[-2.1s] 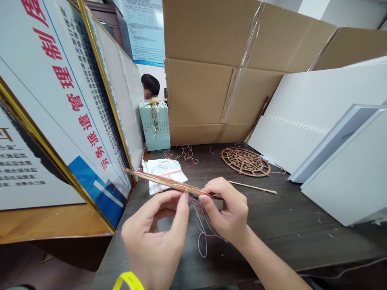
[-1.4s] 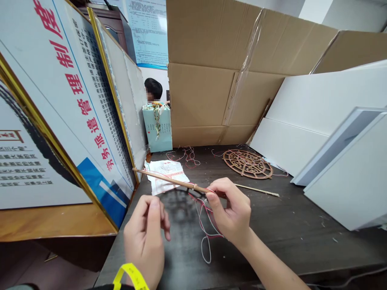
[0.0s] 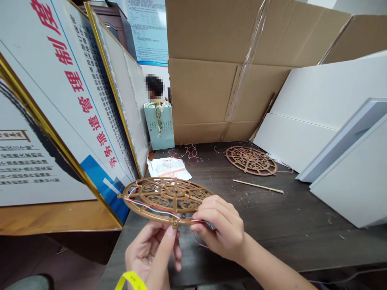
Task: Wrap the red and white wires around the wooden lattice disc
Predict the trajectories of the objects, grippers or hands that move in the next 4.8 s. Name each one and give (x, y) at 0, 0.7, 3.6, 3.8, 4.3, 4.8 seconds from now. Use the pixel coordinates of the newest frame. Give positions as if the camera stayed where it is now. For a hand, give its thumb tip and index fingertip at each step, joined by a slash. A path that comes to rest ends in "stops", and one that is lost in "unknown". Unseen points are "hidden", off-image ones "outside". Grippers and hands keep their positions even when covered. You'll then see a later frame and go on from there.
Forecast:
wooden lattice disc: (169, 200) (169, 196) (181, 202) (181, 201) (175, 199) (175, 198)
red and white wires: (189, 222) (194, 219) (196, 261) (199, 260) (225, 251) (235, 235)
left hand: (183, 222)/(175, 225) (178, 223)/(174, 232) (194, 252)/(180, 239) (186, 232)/(181, 223) (175, 219)/(172, 210) (175, 220)/(171, 211)
right hand: (195, 229)/(193, 223) (197, 221)/(197, 219) (209, 276)/(213, 264) (211, 265)/(209, 272) (248, 250)/(253, 263) (276, 207)/(276, 214)

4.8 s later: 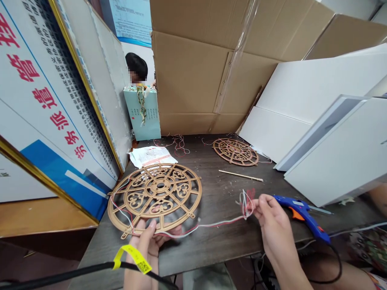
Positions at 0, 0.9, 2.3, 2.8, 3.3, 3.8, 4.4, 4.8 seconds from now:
red and white wires: (218, 223) (185, 229) (180, 221) (181, 216) (181, 215) (179, 217) (177, 226) (175, 229)
left hand: (157, 214)/(155, 204) (171, 218)/(156, 206) (175, 219)/(153, 206) (176, 220)/(155, 206) (175, 219)/(156, 207) (173, 220)/(155, 207) (165, 220)/(152, 213) (171, 221)/(154, 211)
right hand: (256, 194)/(256, 200) (193, 237)/(184, 237) (192, 214)/(188, 220) (189, 214)/(190, 220) (190, 214)/(190, 221) (183, 218)/(187, 224) (187, 226)/(181, 214) (185, 221)/(179, 218)

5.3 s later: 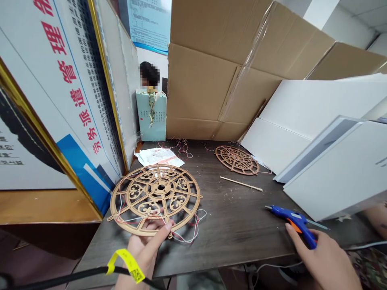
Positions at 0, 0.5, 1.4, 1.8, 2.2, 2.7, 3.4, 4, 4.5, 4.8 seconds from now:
blue hot glue gun: (279, 216) (267, 212) (209, 216) (210, 215) (211, 216) (212, 216) (210, 215) (212, 214) (249, 200) (256, 199)

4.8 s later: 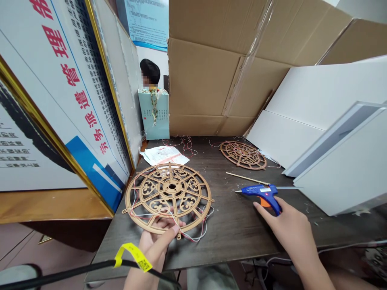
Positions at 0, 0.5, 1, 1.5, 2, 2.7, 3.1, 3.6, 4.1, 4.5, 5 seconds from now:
red and white wires: (187, 234) (187, 235) (185, 234) (185, 242) (174, 227) (176, 223) (177, 222) (176, 222) (180, 227) stops
left hand: (180, 226)/(168, 212) (182, 223)/(169, 211) (182, 223)/(171, 207) (182, 222)/(169, 202) (178, 220)/(167, 202) (175, 231)/(167, 210) (161, 238)/(159, 240) (165, 229)/(178, 229) (165, 226)/(180, 228) (166, 226)/(179, 229) (166, 227)/(177, 231)
right hand: (256, 203)/(265, 203) (221, 223)/(219, 211) (194, 225)/(193, 222) (192, 226)/(191, 222) (178, 236)/(173, 232) (184, 232)/(180, 232) (185, 231)/(181, 230) (184, 229)/(181, 232) (187, 231)/(186, 231) (192, 222)/(188, 224) (186, 230)/(185, 235)

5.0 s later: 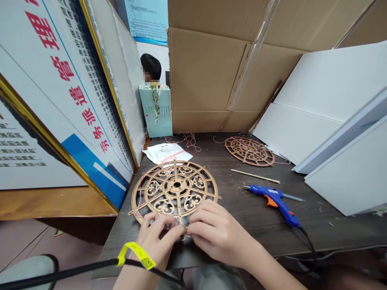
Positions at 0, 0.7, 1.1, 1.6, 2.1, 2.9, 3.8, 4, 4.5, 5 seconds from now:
left hand: (169, 226)/(181, 230) (170, 226)/(183, 230) (172, 229)/(182, 231) (181, 231)/(182, 230) (182, 230)/(184, 231) (182, 232)/(182, 231) (181, 235)/(178, 228) (165, 229)/(158, 229) (154, 227)/(148, 238) (151, 223)/(154, 228)
right hand: (190, 230)/(189, 235) (190, 231)/(189, 234) (189, 227)/(190, 227) stops

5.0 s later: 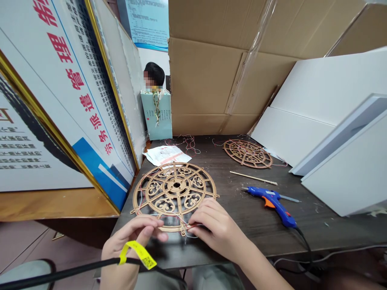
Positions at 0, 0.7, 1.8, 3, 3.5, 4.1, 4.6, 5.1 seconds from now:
left hand: (152, 223)/(155, 227) (145, 222)/(148, 230) (161, 234)/(154, 237) (179, 225)/(187, 225) (181, 227)/(187, 227) (180, 228)/(187, 228) (180, 225)/(188, 227) (180, 225)/(188, 227)

